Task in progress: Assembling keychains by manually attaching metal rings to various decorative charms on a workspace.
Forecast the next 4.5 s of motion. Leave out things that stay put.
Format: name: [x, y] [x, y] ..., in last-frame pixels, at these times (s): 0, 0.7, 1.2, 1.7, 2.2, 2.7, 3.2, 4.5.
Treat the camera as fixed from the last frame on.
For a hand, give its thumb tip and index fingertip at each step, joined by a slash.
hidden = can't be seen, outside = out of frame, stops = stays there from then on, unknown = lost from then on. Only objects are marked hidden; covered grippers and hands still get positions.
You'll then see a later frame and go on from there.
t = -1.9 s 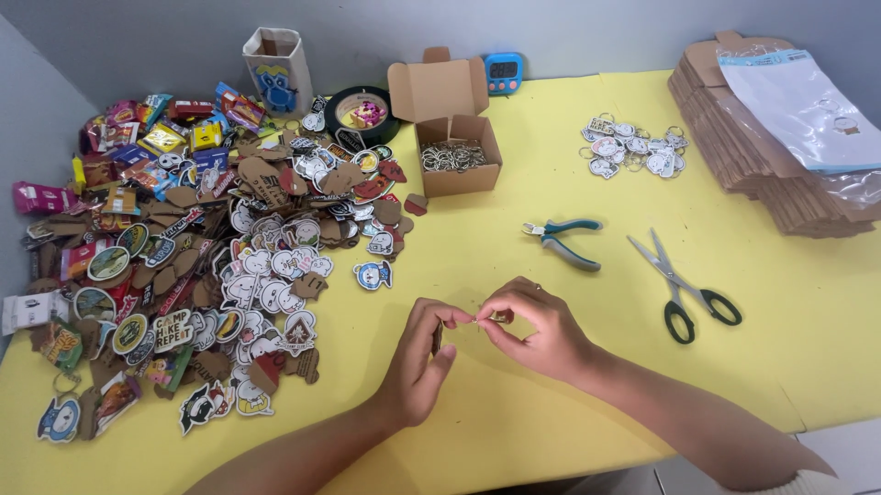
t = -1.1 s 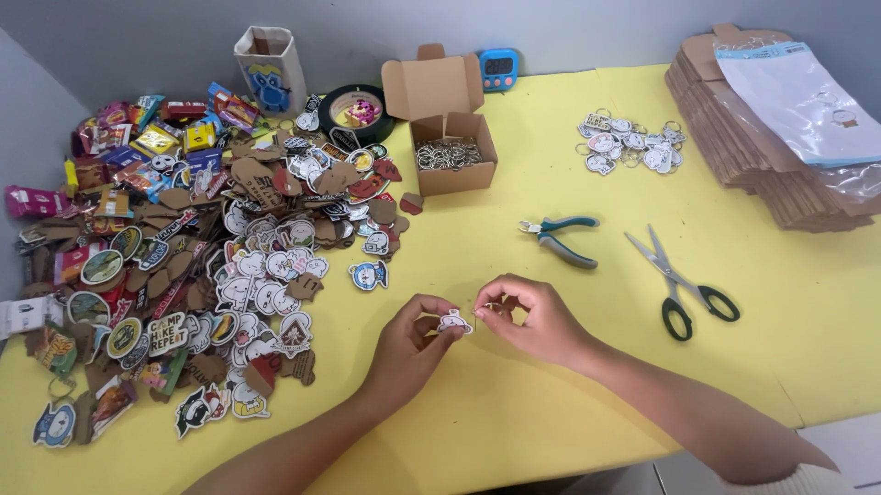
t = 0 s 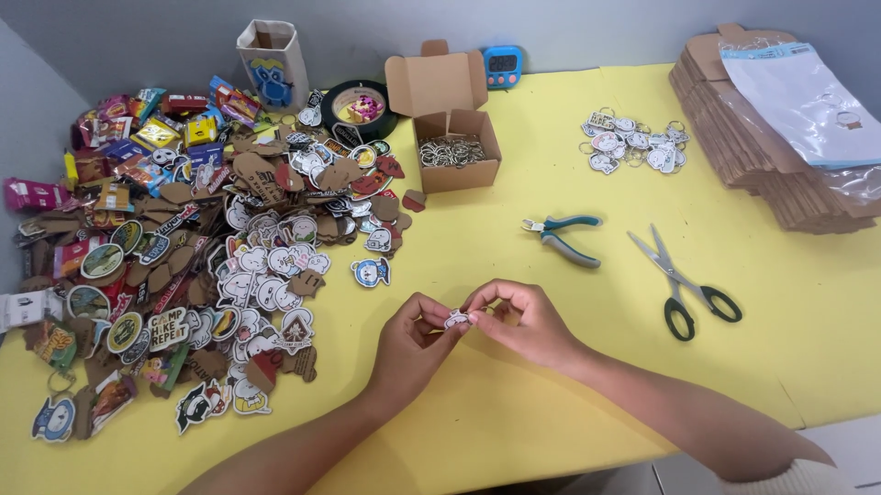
small white cartoon charm: [458, 319] [459, 322] [463, 323] [466, 330] [469, 325] [467, 336] [463, 340] [451, 320]
teal and gray pliers: [559, 234] [559, 234] [559, 234] [559, 234] [559, 234] [559, 234] [559, 234] [515, 289]
left hand: [464, 324]/[450, 323] [463, 330]/[457, 323] [464, 331]/[462, 323] [460, 338]/[456, 345] [460, 334]/[456, 326] [468, 342]/[466, 333] [475, 349]/[462, 338] [452, 320]/[443, 312]
right hand: [471, 315]/[470, 315] [472, 317]/[474, 316] [475, 321]/[486, 321] [477, 326]/[477, 324] [478, 323]/[469, 316] [476, 338]/[479, 331] [472, 337]/[482, 335] [511, 301]/[501, 264]

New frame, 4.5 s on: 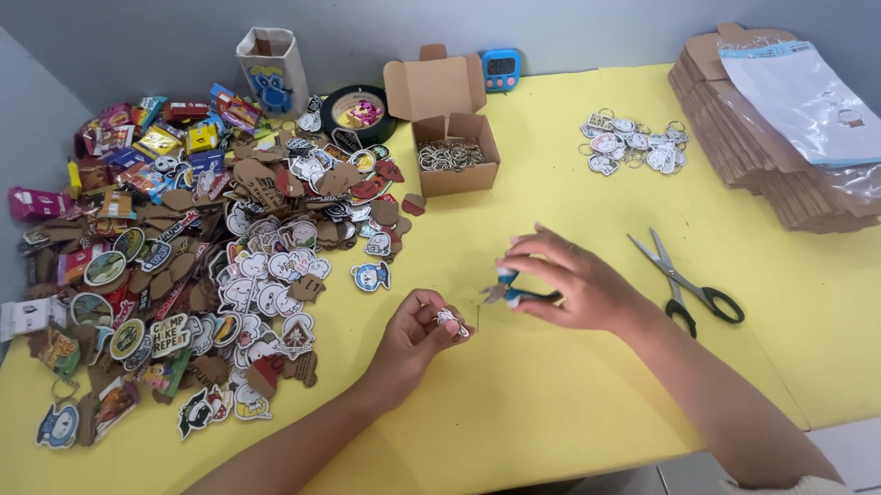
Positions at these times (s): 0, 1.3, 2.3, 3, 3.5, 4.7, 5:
small white cartoon charm: [452, 323] [460, 341] [452, 325] [450, 313] [459, 315] [616, 160] [605, 160]
metal key ring with chain: hidden hidden hidden [462, 311] [475, 301] [636, 132] [624, 133]
teal and gray pliers: [515, 292] [498, 331] [519, 266] stops
left hand: [453, 323]/[444, 315] [466, 343]/[442, 329] [457, 329]/[454, 320] [444, 315]/[449, 314] [448, 314]/[451, 314] [452, 340]/[455, 333] [452, 340]/[455, 333]
right hand: [512, 303]/[501, 266] [497, 341]/[487, 307] [509, 282]/[513, 246] [462, 326]/[455, 325] [486, 298]/[487, 299] [622, 137]/[624, 131] [625, 131]/[624, 126]

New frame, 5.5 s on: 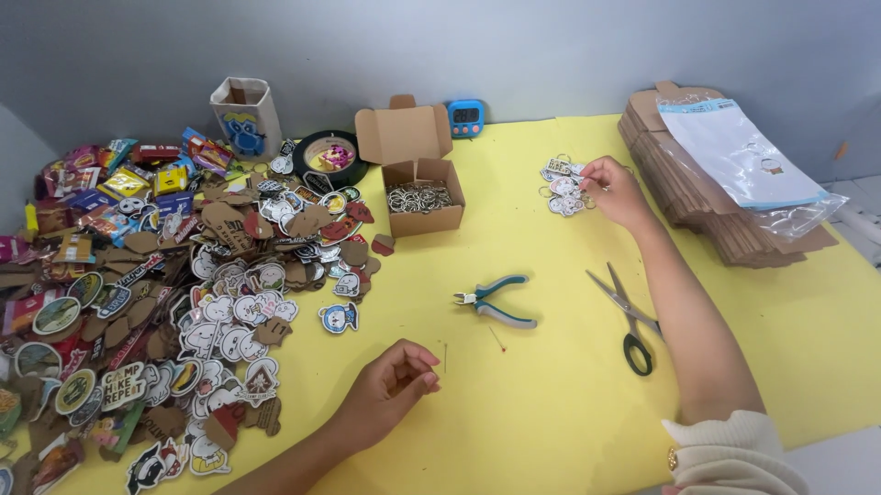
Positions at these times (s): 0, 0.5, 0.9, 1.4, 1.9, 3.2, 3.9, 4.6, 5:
red-headed pin: [497, 340] [497, 340] [497, 340] hidden hidden hidden hidden [433, 343] [435, 349]
left hand: [431, 375]/[434, 370] [435, 396]/[444, 384] [442, 416]/[449, 409] [442, 418]/[450, 411] [442, 424]/[450, 415] [411, 346]/[408, 354] [416, 351]/[411, 356] stops
right hand: [587, 180]/[582, 178] [500, 178]/[492, 169] [353, 292]/[349, 273] [325, 302]/[303, 289] [268, 309]/[283, 290] [416, 338]/[411, 335] [453, 350]/[459, 351] [461, 343]/[437, 342] [456, 345]/[442, 348]

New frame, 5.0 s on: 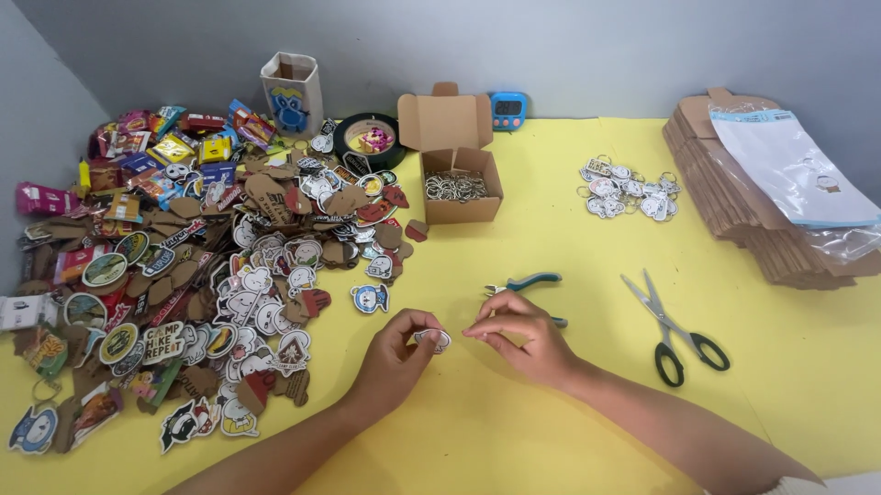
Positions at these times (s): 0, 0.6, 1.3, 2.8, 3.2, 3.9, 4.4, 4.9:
rounded white cartoon charm: [434, 340] [445, 347] [448, 342] [446, 341] [441, 339] [446, 336] [442, 343] [448, 357]
left hand: [435, 332]/[439, 334] [450, 346]/[441, 349] [450, 350]/[433, 357] [447, 352]/[436, 358] [440, 350]/[433, 356] [444, 344]/[446, 328] [444, 345]/[462, 346] [453, 363]/[462, 360]
right hand: [480, 332]/[468, 333] [472, 355]/[489, 358] [466, 356]/[488, 367] [460, 354]/[489, 371] [451, 351]/[477, 369] [454, 341]/[462, 349] [457, 357]/[457, 348] [457, 360]/[461, 353]

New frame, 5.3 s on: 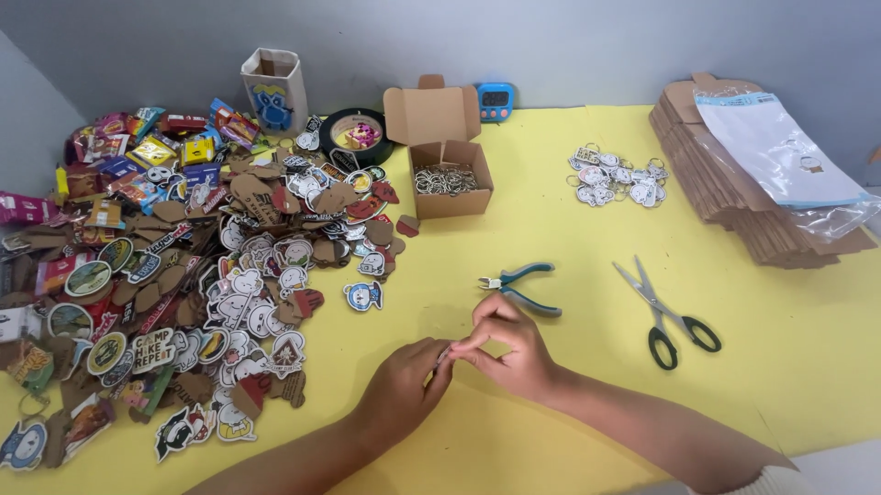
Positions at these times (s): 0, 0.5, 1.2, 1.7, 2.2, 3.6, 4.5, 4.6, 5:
left hand: [447, 359]/[456, 357] [446, 356]/[451, 359] [448, 357]/[453, 355] [446, 356]/[452, 353] [447, 361]/[450, 367] [445, 360]/[454, 369] [443, 351]/[443, 371] [446, 357]/[456, 355] [448, 357]/[457, 358]
right hand: [451, 352]/[459, 349] [452, 345]/[457, 342] [460, 351]/[461, 351] [458, 353]/[465, 353] [456, 354]/[459, 352] [457, 351]/[460, 351] [456, 350]/[473, 363] stops

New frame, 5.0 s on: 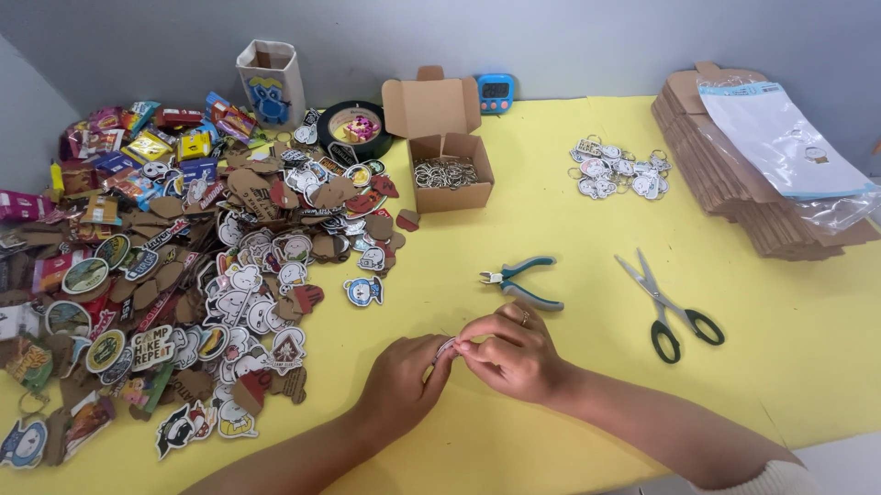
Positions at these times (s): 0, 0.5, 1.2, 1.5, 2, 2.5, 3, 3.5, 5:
right hand: [460, 341]/[475, 355] [460, 342]/[473, 346] [460, 340]/[469, 341] [448, 350]/[459, 349] [454, 339]/[459, 337] [455, 337]/[463, 330] [452, 341]/[461, 333] [456, 334]/[462, 334] [451, 350]/[457, 353]

